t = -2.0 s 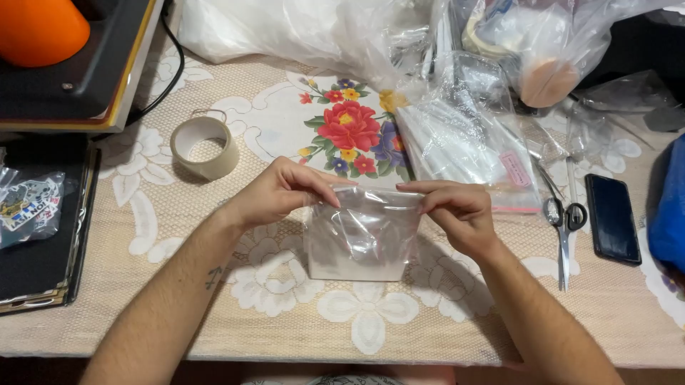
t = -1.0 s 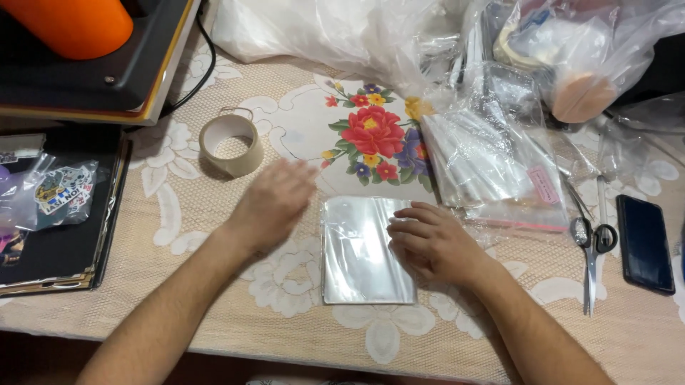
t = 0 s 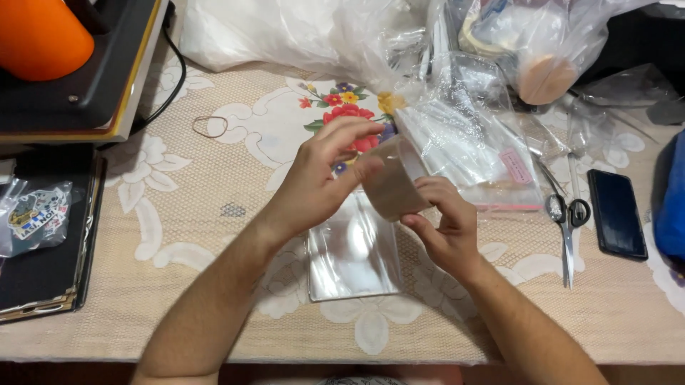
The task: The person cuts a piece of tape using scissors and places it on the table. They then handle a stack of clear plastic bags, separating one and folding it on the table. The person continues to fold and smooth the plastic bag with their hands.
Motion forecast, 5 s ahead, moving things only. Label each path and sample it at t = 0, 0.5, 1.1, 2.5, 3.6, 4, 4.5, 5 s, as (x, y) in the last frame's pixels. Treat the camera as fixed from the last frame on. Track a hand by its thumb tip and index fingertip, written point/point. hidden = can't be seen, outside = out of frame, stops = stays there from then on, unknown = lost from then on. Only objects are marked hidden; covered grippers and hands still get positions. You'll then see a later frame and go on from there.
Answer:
roll of clear tape: (395, 178) (407, 189) (397, 214) (288, 199) (332, 159) stops
black-handled scissors: (566, 230) (566, 230) (566, 230) (613, 228) (478, 173) (404, 143) (423, 150) (400, 138)
left hand: (381, 163)/(383, 125) (391, 168)/(396, 165) (393, 179)/(399, 185) (293, 149)/(285, 160) (345, 115)/(337, 118) (357, 119)/(341, 122) (364, 120)/(356, 122) (365, 123)/(356, 122)
right hand: (400, 215)/(405, 203) (390, 226)/(400, 218) (378, 217)/(393, 217) (637, 247)/(656, 240) unknown

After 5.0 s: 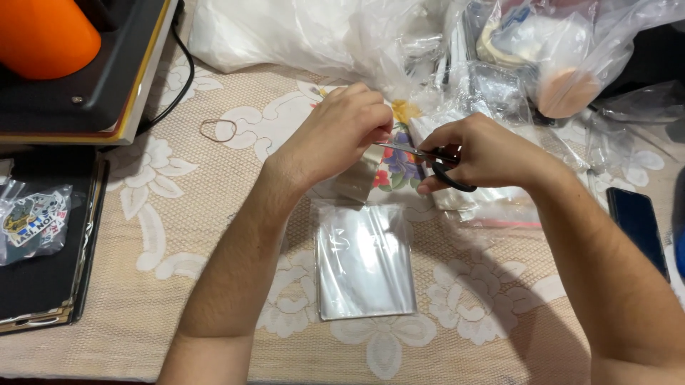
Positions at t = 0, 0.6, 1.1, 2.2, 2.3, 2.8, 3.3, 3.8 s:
black-handled scissors: (426, 155) (427, 156) (421, 155) (423, 158) (426, 158) (438, 137) (426, 168) (412, 167)
left hand: (390, 138)/(380, 137) (390, 135)/(382, 137) (387, 118)/(382, 117) (376, 170)/(380, 135) (379, 163)/(378, 145) (376, 152)/(372, 149) (378, 146)/(377, 142) (380, 146)/(377, 143)
right hand: (423, 193)/(425, 162) (425, 190)/(425, 164) (422, 188)/(420, 166) (426, 182)/(435, 169) (426, 179)/(441, 170) (437, 154)/(436, 132) (420, 206)/(437, 182) (409, 200)/(419, 173)

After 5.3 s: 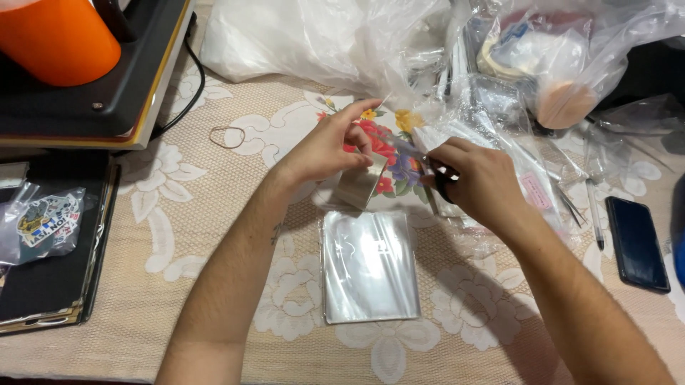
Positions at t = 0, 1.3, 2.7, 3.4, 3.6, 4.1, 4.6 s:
roll of clear tape: (361, 183) (359, 182) (369, 166) (336, 163) (342, 162) stops
black-handled scissors: (430, 166) hidden (423, 198) stops
small piece of clear tape: hidden hidden hidden hidden (396, 121) (430, 164) (426, 146)
left hand: (368, 167)/(381, 103) (372, 161)/(378, 99) (385, 169)/(376, 77) (366, 119)/(389, 89) (376, 132)/(387, 115) (426, 176)/(430, 159) (421, 162)/(414, 139)
right hand: (430, 182)/(433, 164) (380, 159)/(387, 158) (358, 190)/(361, 176) (338, 180)/(331, 158) (424, 121)/(413, 118) (451, 165)/(462, 163) (476, 160)/(478, 160)

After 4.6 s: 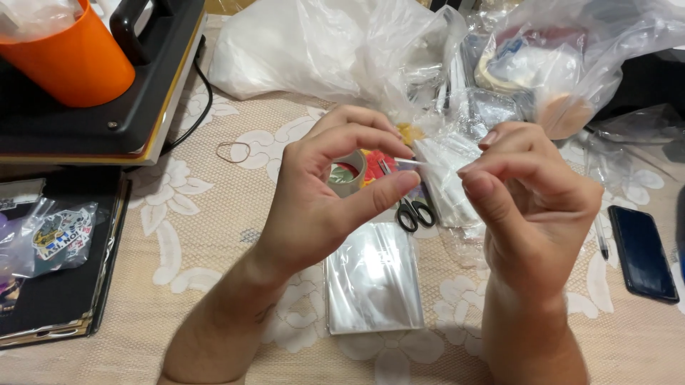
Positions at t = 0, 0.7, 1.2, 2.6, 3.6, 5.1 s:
black-handled scissors: (407, 200) (400, 201) (428, 180) (453, 222) (448, 214) (400, 191)
small piece of clear tape: (420, 164) (395, 155) (405, 160) (423, 167) (406, 160) (417, 173)
left hand: (415, 179)/(407, 157) (387, 161)/(388, 155) (400, 167)/(399, 164) (411, 169)/(403, 167) (405, 161)/(362, 65) (416, 171)/(366, 67)
right hand: (468, 176)/(470, 176) (406, 216)/(415, 218) (431, 210)/(430, 187) (413, 262)/(442, 245) (446, 209)/(466, 213) (422, 174)/(433, 170)

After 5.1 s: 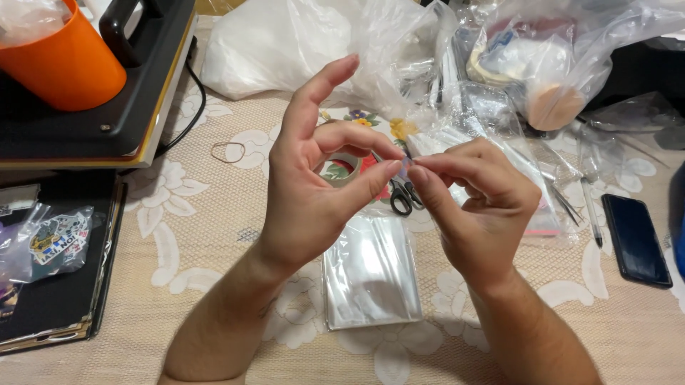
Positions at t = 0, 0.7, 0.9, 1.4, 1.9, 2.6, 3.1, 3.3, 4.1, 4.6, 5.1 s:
flat packet of clear plastic bags: (371, 271) (373, 271) (364, 274) (340, 266) (345, 264) (350, 258) stops
left hand: (403, 163)/(351, 62) (355, 293)/(358, 203) (349, 302)/(342, 238) (350, 356)/(333, 283) (319, 278)/(304, 210) (354, 281)/(341, 213) (339, 299)/(325, 213) (343, 300)/(333, 214) (347, 301)/(338, 217) stops
right hand: (411, 167)/(422, 163) (396, 344)/(411, 264) (405, 324)/(405, 263) (370, 270)/(364, 235) (362, 282)/(350, 243) (366, 275)/(357, 235) (365, 276)/(354, 236) (377, 255)/(376, 237) (355, 258)/(363, 264) (354, 260)/(363, 262) (372, 249)/(380, 245)

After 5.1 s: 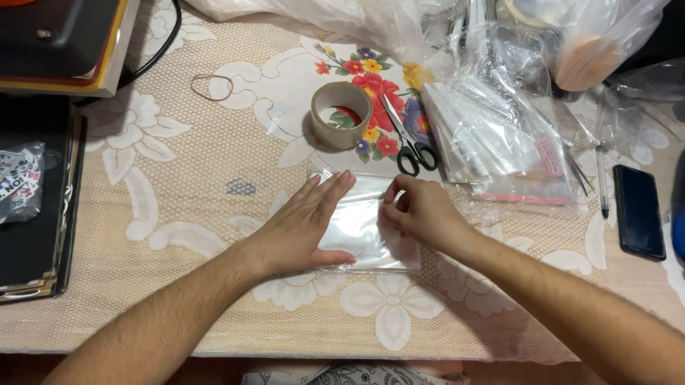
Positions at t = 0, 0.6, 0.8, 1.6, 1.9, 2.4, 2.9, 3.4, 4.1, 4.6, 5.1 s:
flat packet of clear plastic bags: (363, 221) (361, 221) (357, 221) (357, 221) (357, 220) (369, 222) (363, 227) (352, 262) (331, 224) (217, 157) (106, 155)
right hand: (381, 210)/(389, 205) (371, 232)/(371, 188) (347, 254)/(358, 177) (337, 248)/(353, 179) (336, 247)/(353, 180) (415, 180)/(421, 156) (416, 201)/(414, 194) (372, 254)/(366, 243) (362, 233)/(348, 216) (263, 187)/(249, 180) (178, 130)/(195, 98)

